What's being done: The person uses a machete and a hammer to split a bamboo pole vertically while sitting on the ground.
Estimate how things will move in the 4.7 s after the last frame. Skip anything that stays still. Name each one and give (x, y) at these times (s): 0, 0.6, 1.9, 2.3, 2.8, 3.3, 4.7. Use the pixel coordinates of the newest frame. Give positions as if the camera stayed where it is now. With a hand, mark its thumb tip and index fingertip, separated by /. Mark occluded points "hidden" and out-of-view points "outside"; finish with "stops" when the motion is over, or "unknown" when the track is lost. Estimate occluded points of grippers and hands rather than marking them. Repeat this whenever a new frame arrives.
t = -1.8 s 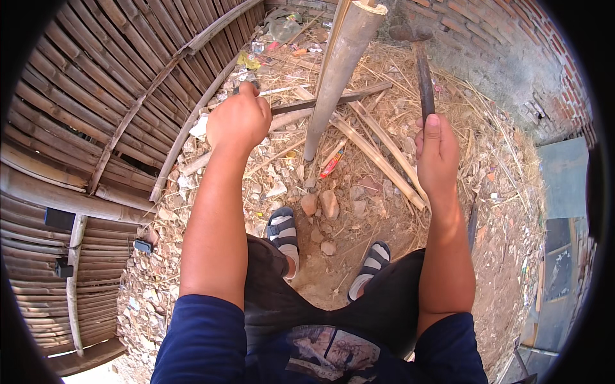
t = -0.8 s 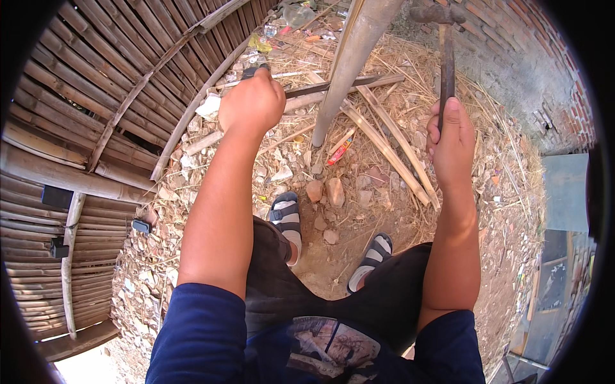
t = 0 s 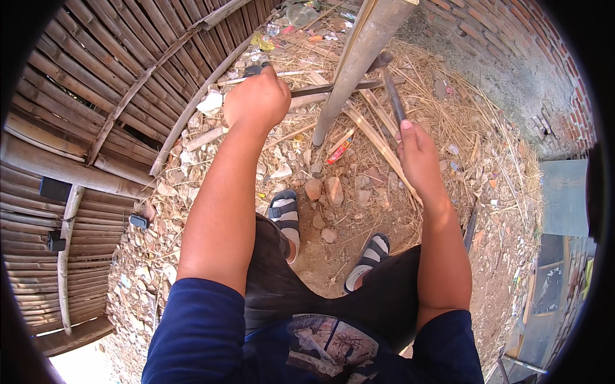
hammer with dark handle: (392, 92) (443, 68) (363, 117) (433, 91) (415, 92) (386, 97) (379, 96)
machete: (312, 91) (307, 91) (301, 88) (299, 89) (301, 94) (299, 99) (291, 92)
thick bamboo pole with split top: (353, 62) (353, 62) (331, 63) (332, 52) (333, 61) (335, 65) (323, 54)
left hand: (274, 79)/(268, 79) (270, 82)/(263, 82) (262, 79)/(255, 81) (260, 82)/(251, 85) (260, 84)/(255, 86) (260, 88)/(254, 91) (251, 82)/(246, 84)
right hand: (407, 121)/(399, 138) (439, 109)/(424, 127) (382, 140)/(385, 156) (441, 119)/(429, 136) (425, 126)/(421, 133) (395, 125)/(392, 141) (388, 126)/(386, 142)

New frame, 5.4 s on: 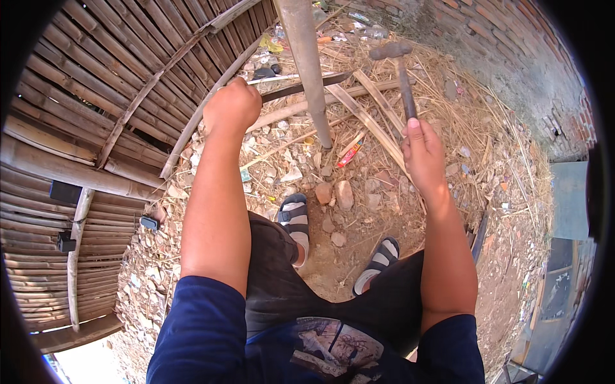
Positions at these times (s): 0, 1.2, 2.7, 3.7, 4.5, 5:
hammer with dark handle: (406, 86) (404, 109) (412, 78) (428, 78) (374, 104) (370, 105)
machete: (284, 92) (341, 89) (327, 98) stops
thick bamboo pole with split top: (307, 62) (374, 67) (359, 68) (360, 75) (361, 79) (355, 79)
left hand: (251, 85)/(242, 90) (317, 122)/(295, 109) (289, 128)/(284, 120) (301, 131)/(291, 122) stops
right hand: (407, 124)/(402, 138) (413, 155)/(411, 156) (406, 128)/(403, 137) (407, 129)/(406, 133) (384, 137)/(392, 147) (379, 142)/(386, 145)

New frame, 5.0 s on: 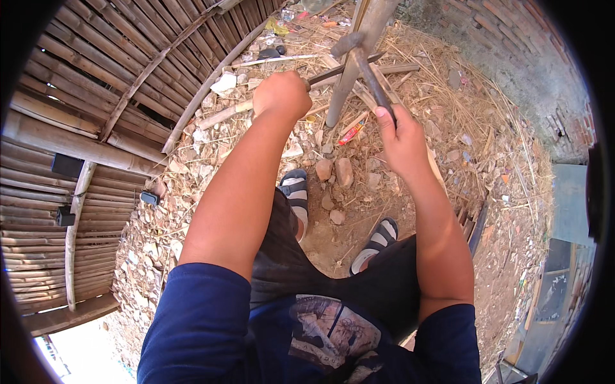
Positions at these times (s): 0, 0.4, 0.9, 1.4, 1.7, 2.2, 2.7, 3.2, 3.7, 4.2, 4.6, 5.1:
hammer with dark handle: (371, 77) (356, 92) (364, 91) (364, 94) (407, 60) (408, 61) (388, 84) (505, 90) (469, 98) (481, 96) (478, 95) (488, 82)
machete: (329, 74) (327, 78) (332, 76) (332, 77) (331, 75) (330, 75) (326, 78) (316, 79) (318, 82) (305, 84) (322, 89) (335, 88)
thick bamboo pole with split top: (357, 55) (359, 51) (363, 53) (364, 53) (358, 57) (358, 58) (357, 53) (344, 43) (347, 43) (330, 48) (350, 59) (371, 54)
left hand: (301, 98)/(298, 92) (302, 97)/(299, 91) (304, 96)/(299, 91) (305, 98)/(299, 92) (303, 99)/(298, 93) (303, 99)/(296, 93) (303, 101)/(295, 93) (301, 109)/(284, 101) (305, 104)/(279, 101) (292, 110)/(263, 110) (306, 112)/(281, 109) (316, 107)/(292, 104)
right hand: (379, 111)/(387, 116) (367, 120)/(378, 127) (371, 119)/(382, 127) (370, 122)/(379, 128) (390, 102)/(394, 105) (390, 104)/(395, 107) (403, 117)/(402, 128) (493, 121)/(480, 126) (477, 138)/(464, 135) (483, 134)/(470, 129) (480, 133)/(468, 131) (487, 133)/(476, 123)

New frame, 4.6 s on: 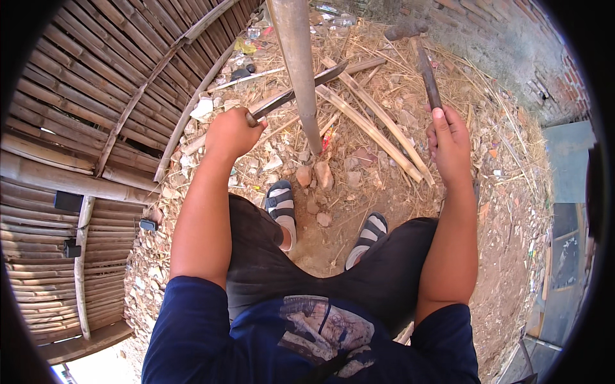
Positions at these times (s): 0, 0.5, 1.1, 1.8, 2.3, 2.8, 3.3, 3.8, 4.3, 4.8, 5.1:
hammer with dark handle: (426, 70) (422, 52) (389, 63) (359, 88) (362, 86) (360, 87) (360, 88) (363, 88) (360, 88) (358, 89) (400, 57)
thick bamboo pole with split top: (299, 67) (316, 58) (311, 57) (310, 62) (311, 64) (311, 66) (311, 65) (313, 64) (307, 68) stops
right hand: (434, 107)/(424, 109) (430, 104)/(422, 97) (400, 109)/(400, 106) (381, 112)/(386, 113) (386, 113)/(389, 117) (379, 114)/(384, 119) (379, 117)/(385, 124) (379, 116)/(385, 123) (377, 116)/(384, 127) (374, 120)/(383, 129) (393, 107)/(394, 114)

